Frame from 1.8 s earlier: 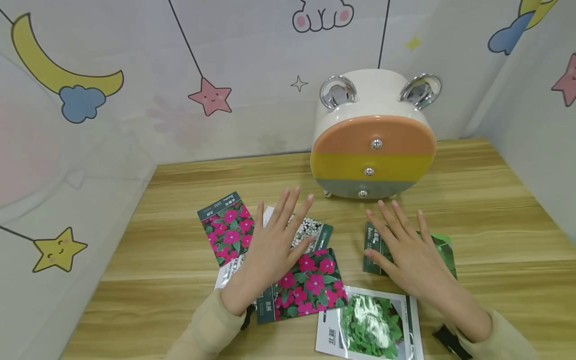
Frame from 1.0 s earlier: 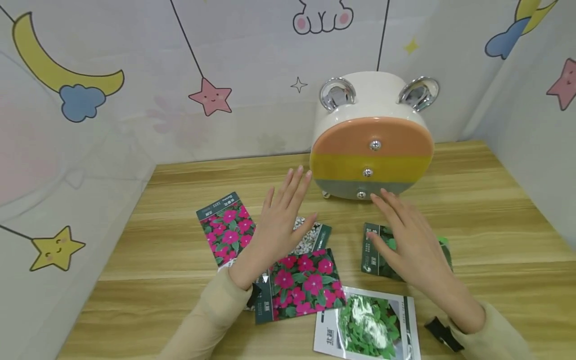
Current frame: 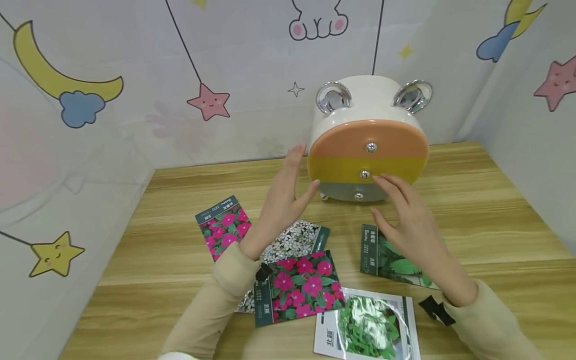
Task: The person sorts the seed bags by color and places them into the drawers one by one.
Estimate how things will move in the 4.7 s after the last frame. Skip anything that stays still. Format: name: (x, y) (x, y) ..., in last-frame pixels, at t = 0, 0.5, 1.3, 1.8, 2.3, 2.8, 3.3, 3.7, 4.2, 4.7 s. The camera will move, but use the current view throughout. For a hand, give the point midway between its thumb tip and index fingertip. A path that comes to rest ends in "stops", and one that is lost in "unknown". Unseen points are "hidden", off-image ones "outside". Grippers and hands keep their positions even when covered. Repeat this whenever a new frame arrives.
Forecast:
left hand: (307, 163) (308, 153) (312, 144) stops
right hand: (367, 194) (364, 177) (366, 157) (362, 149) (362, 148) (362, 146) (362, 147) (364, 148) (363, 151) (364, 156)

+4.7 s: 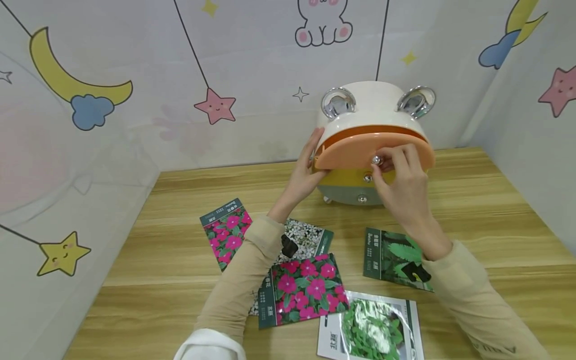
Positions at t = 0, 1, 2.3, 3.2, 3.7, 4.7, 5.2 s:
orange drawer with silver knob: (374, 149) (375, 153) (376, 160) (378, 162) (378, 165) stops
left hand: (322, 148) (321, 152) (323, 152) (320, 154) (320, 153) (319, 153) (316, 159)
right hand: (369, 160) (371, 168) (371, 180) (373, 188) (374, 195) (373, 202) (376, 203)

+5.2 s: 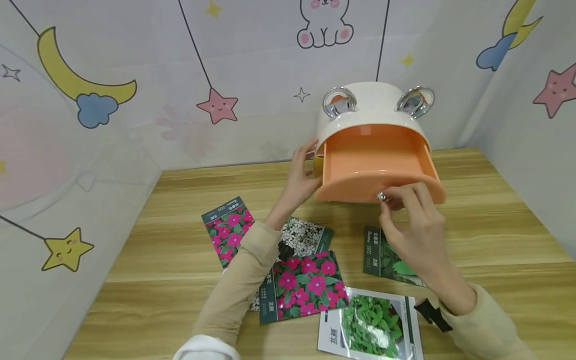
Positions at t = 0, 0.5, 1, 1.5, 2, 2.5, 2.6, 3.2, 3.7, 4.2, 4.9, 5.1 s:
left hand: (317, 157) (312, 168) (301, 194) (301, 230) (304, 264) (299, 284) (299, 289) (297, 297) (295, 298) (295, 299) (291, 298) (289, 297)
right hand: (377, 200) (380, 208) (367, 222) (347, 236) (334, 250) (326, 265) (324, 270) (319, 287) unknown

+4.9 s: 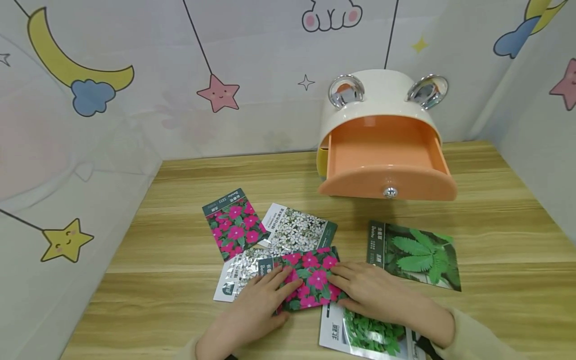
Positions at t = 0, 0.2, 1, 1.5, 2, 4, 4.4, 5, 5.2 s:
pink flower seed bag: (304, 280) (304, 278) (302, 268) (305, 263) (314, 258) (377, 233) (385, 221) (398, 194) (403, 185)
left hand: (292, 294) (290, 293) (286, 277) (282, 268) (287, 265) (328, 244) (338, 234) (346, 205) (347, 196)
right hand: (326, 289) (327, 288) (331, 274) (340, 264) (352, 257) (447, 261) (458, 250) (475, 215) (478, 202)

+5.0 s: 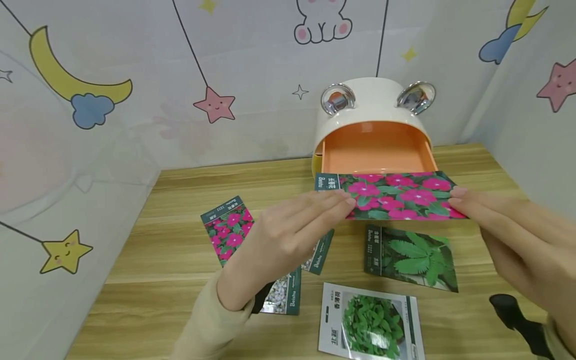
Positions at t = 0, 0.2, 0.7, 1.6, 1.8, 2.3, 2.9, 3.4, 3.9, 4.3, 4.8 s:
pink flower seed bag: (388, 196) (392, 187) (389, 174) (381, 163) (380, 163) (379, 163) (377, 158) (375, 154) stops
left hand: (338, 208) (339, 199) (341, 185) (338, 169) (340, 170) (341, 169) (337, 165) (337, 162) (335, 162) stops
right hand: (463, 214) (466, 202) (450, 182) (431, 171) (428, 168) (425, 166) (419, 164) (415, 163) (414, 162) (416, 162) (421, 164)

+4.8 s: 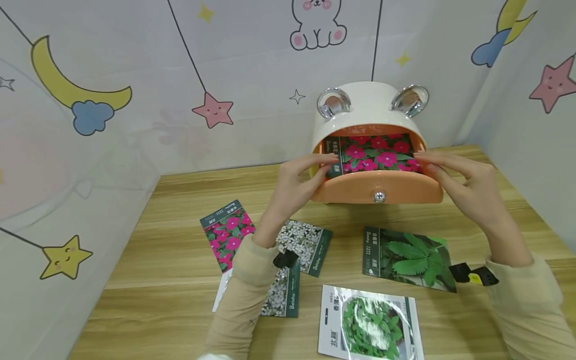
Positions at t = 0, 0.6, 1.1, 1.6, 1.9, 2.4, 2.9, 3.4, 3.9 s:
left hand: (328, 166) (325, 177) (319, 190) (308, 207) (301, 215) (293, 237) (278, 251) (264, 252) (246, 249)
right hand: (416, 165) (420, 169) (414, 181) (388, 205) (371, 217) (344, 229) (318, 238) (300, 244) (279, 255)

